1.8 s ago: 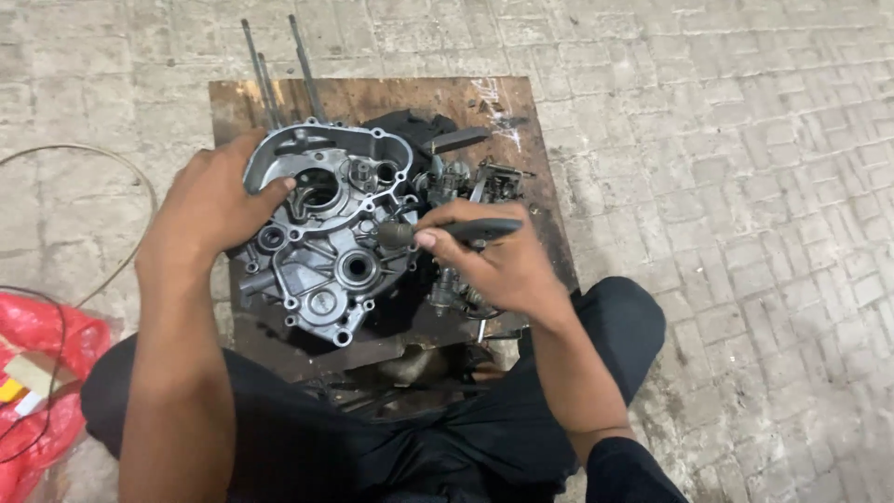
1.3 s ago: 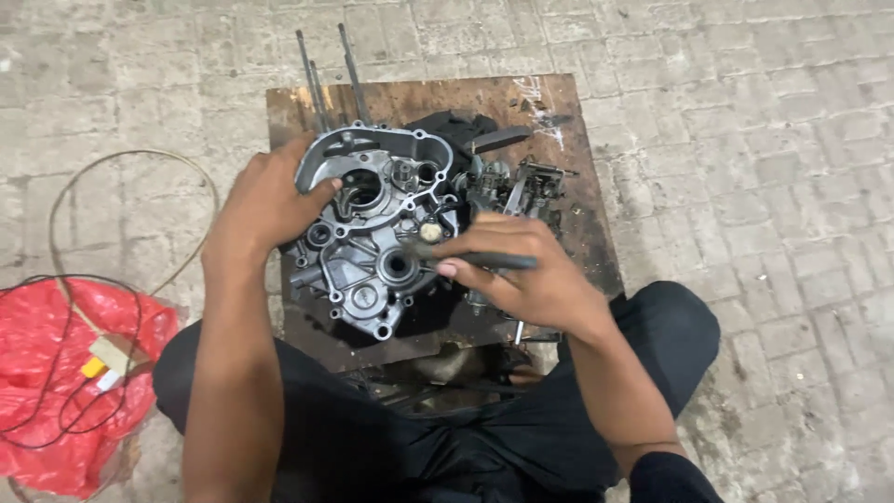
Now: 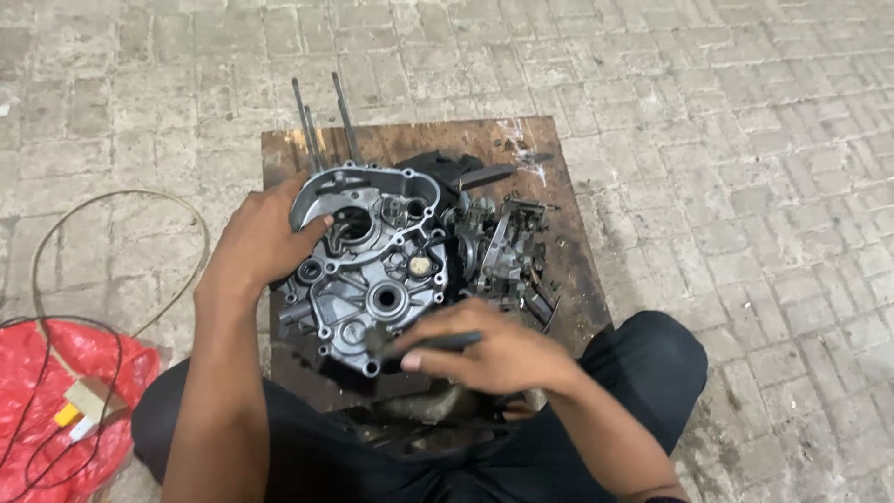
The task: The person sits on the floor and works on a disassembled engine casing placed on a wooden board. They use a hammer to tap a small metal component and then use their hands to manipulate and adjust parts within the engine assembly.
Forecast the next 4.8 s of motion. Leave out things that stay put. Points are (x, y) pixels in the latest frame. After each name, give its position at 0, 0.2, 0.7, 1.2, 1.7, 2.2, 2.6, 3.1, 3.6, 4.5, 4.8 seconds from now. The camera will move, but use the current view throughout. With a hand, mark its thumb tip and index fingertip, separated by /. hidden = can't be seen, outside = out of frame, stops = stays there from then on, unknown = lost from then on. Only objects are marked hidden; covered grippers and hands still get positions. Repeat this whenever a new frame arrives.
dark-handled cleaning brush: (426, 344) (448, 336) (426, 320) (421, 351) (464, 250) (468, 255) (431, 273) (359, 275) (396, 260) (409, 253) (424, 254)
right hand: (414, 364)/(396, 363) (433, 347)/(419, 352) (403, 328)/(407, 338) (399, 368)/(415, 366) (447, 258)/(440, 254) (436, 263)/(459, 274) (407, 272)/(431, 283) (381, 282)/(393, 272) (386, 273)/(409, 277) (387, 265)/(388, 257) (399, 253)/(398, 249)

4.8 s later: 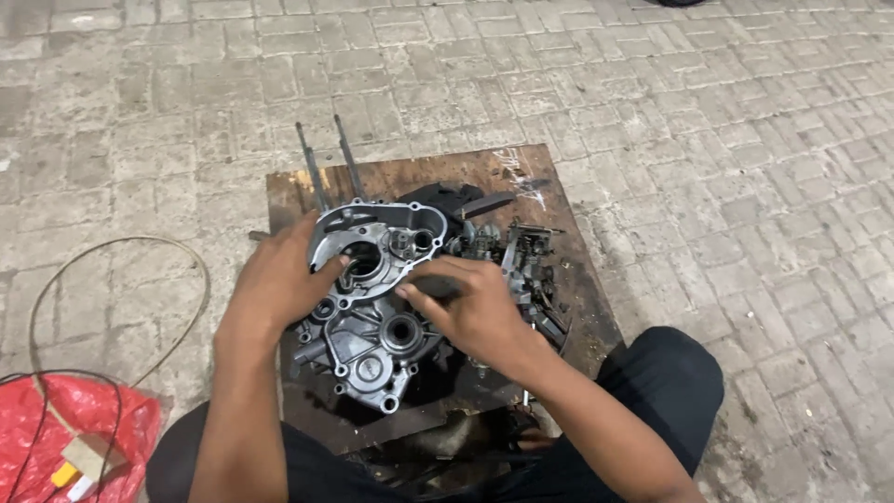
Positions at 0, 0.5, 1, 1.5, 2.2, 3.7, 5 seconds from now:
dark-handled cleaning brush: (430, 286) (424, 301) (441, 319) (443, 300) (454, 230) (477, 279) (420, 237)
right hand: (406, 287)/(404, 283) (407, 300)/(402, 290) (424, 322)/(413, 316) (426, 303)/(415, 291) (435, 244)/(446, 257) (456, 283)/(456, 276) (408, 251)/(414, 246)

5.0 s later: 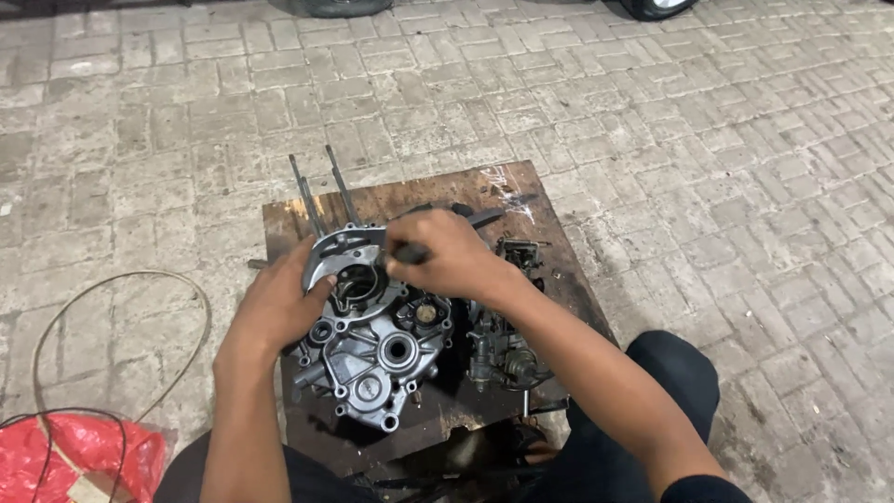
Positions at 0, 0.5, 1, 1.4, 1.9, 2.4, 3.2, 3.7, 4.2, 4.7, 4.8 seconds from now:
dark-handled cleaning brush: (404, 253) (545, 269) (579, 298) (575, 312) (584, 270) (590, 286) (610, 260) (601, 275) (607, 256) (613, 252) (612, 260)
left hand: (325, 281)/(309, 243) (337, 284)/(313, 244) (328, 284)/(303, 239) (330, 280)/(304, 235) (326, 284)/(299, 240) (500, 322)/(493, 287) (515, 398)/(519, 347) (500, 401)/(517, 345) (499, 399)/(514, 348) (506, 398)/(509, 344) (505, 398)/(510, 338)
right hand: (393, 268)/(399, 263) (522, 282)/(523, 263) (559, 308)/(553, 296) (556, 323)/(548, 314) (563, 270)/(568, 277) (568, 292)/(562, 285) (590, 258)/(593, 260) (582, 273)/(582, 276) (592, 245)/(595, 252) (597, 242)/(591, 252) (580, 255)/(581, 269)

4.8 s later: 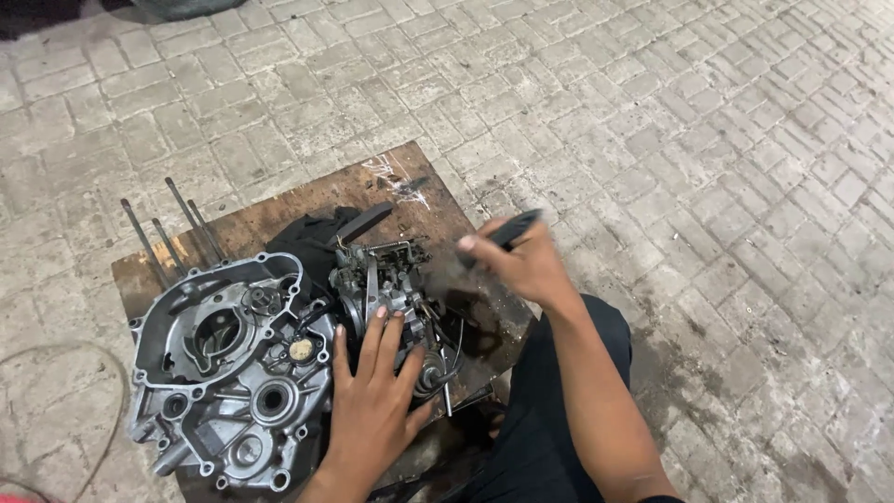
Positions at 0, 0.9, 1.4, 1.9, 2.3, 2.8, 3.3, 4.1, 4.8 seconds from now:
dark-handled cleaning brush: (494, 240) (461, 274) (467, 257) (475, 254) (454, 242) (437, 259) stops
thin metal pick tool: hidden hidden hidden hidden hidden hidden (465, 317) (482, 274) (465, 285)
left hand: (430, 409)/(417, 347) (431, 405)/(419, 347) (426, 406)/(413, 355) (423, 405)/(410, 352) (439, 394)/(410, 357) (438, 394)/(408, 350) (432, 396)/(405, 352) (439, 419)/(416, 338) (451, 345)/(424, 292)
right hand: (463, 243)/(470, 256) (441, 294)/(497, 292) (443, 260)/(450, 278) (450, 248)/(488, 268) (434, 253)/(467, 275) (474, 317)/(479, 310) (484, 330)/(472, 312) (488, 286)/(481, 276) (448, 289)/(448, 288)

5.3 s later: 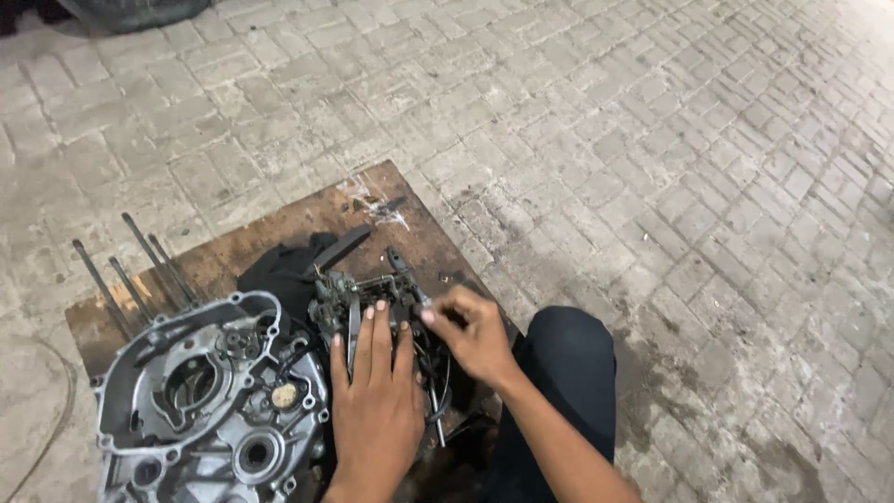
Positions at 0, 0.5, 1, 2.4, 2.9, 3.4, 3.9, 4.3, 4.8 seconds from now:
thin metal pick tool: (444, 314) (449, 329) (446, 322) (442, 329) (444, 337) (442, 313) (449, 317) (444, 309) (447, 319)
right hand: (424, 316)/(428, 319) (428, 327)/(432, 331) (428, 321)/(434, 324) (428, 326)/(429, 328) (431, 337)/(431, 341) (424, 310)/(426, 310) (430, 321)/(432, 318) (424, 312)/(425, 307) (428, 325)/(427, 319)

